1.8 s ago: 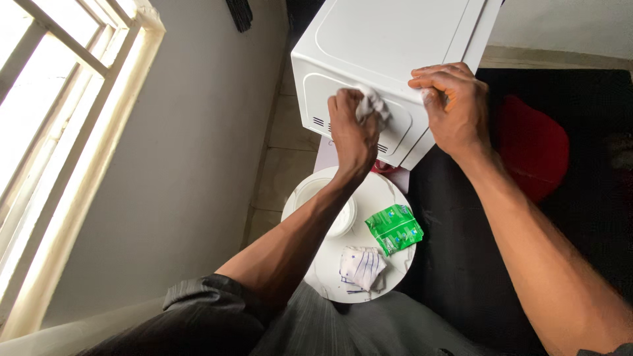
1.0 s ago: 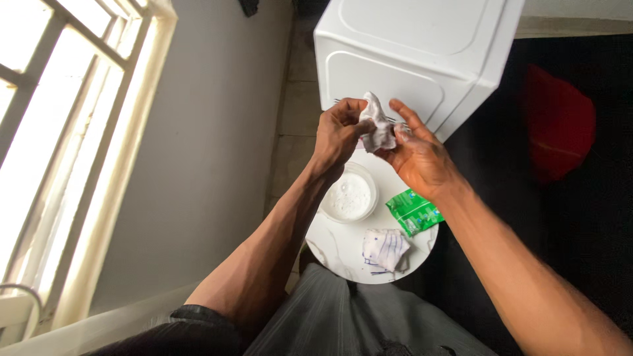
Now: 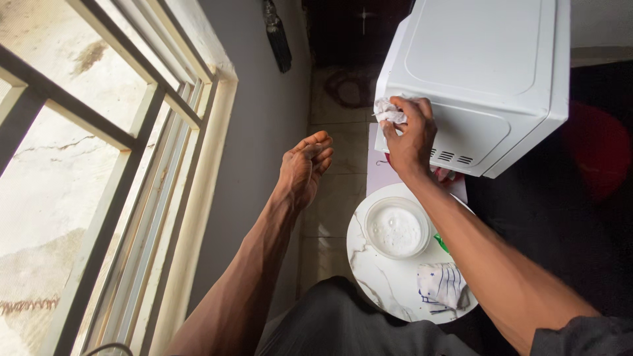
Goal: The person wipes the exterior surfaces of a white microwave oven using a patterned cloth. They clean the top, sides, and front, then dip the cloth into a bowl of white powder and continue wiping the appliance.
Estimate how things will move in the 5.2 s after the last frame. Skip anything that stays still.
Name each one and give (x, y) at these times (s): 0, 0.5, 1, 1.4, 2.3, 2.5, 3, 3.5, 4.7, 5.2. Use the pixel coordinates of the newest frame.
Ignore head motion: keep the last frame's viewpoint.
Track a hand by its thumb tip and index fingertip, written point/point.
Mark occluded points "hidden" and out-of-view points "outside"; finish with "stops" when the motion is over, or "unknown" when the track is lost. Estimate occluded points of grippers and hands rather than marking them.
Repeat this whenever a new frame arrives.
crumpled white cloth: (389, 113) (384, 101) (393, 85) (472, 99) (469, 149) (446, 152) (415, 168) (419, 173) (515, 106) (488, 103)
left hand: (318, 145)/(325, 135) (302, 148)/(311, 140) (321, 145)/(330, 137) (333, 144)/(343, 137) (386, 132)/(400, 127) (408, 136)/(422, 129) (402, 169)/(405, 156) (403, 169)/(421, 161) (381, 121)/(382, 118) (381, 120)/(385, 108)
right hand: (385, 124)/(392, 99) (382, 115)/(389, 85) (397, 103)/(391, 73) (473, 106)/(465, 90) (481, 154)/(475, 134) (451, 165)/(449, 133) (424, 171)/(422, 149) (449, 162)/(457, 144) (505, 119)/(535, 94) (446, 81)/(486, 56)

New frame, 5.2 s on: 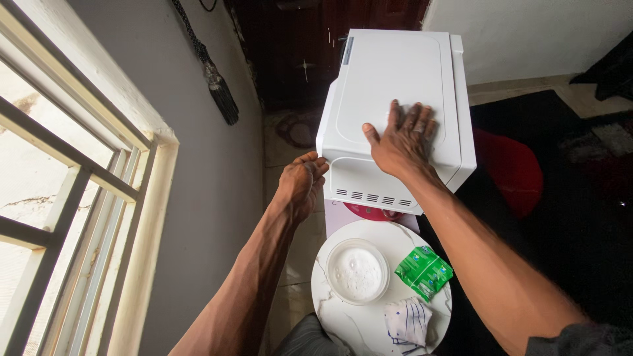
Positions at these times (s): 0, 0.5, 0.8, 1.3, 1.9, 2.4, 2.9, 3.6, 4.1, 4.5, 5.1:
crumpled white cloth: (404, 142) (381, 141) (359, 149) (322, 163) (398, 204) (365, 149) (354, 160) (337, 164) (321, 167) (324, 166) (335, 168)
left hand: (314, 166)/(317, 153) (296, 173)/(300, 152) (284, 183)/(289, 159) (290, 187)/(293, 165) (298, 198)/(309, 177) (253, 198)/(266, 185) (252, 206)/(262, 191) (267, 199)/(278, 184) (279, 198)/(289, 178) (252, 202)/(264, 189) (290, 199)/(299, 186)
right hand: (366, 126)/(397, 101) (362, 156)/(377, 134) (319, 153)/(331, 125) (333, 168)/(309, 147) (418, 186)/(398, 179) (369, 155)/(374, 138) (363, 157)/(358, 149) (349, 153)/(347, 140) (329, 155)/(327, 146) (333, 159)/(330, 146) (350, 153)/(346, 146)

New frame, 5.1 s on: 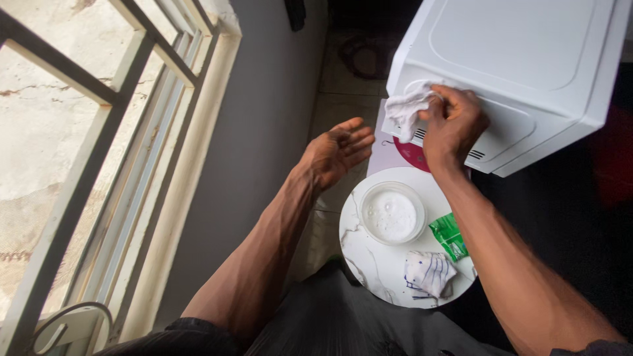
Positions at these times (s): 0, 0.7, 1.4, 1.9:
crumpled white cloth: (408, 111) (485, 132) (523, 116) (488, 161)
left hand: (347, 133)/(359, 121) (337, 134)/(350, 127) (305, 142)/(319, 136) (304, 146)/(320, 140)
right hand: (433, 96)/(431, 86) (493, 139)/(517, 124) (561, 115)/(560, 110) (508, 160)/(506, 158)

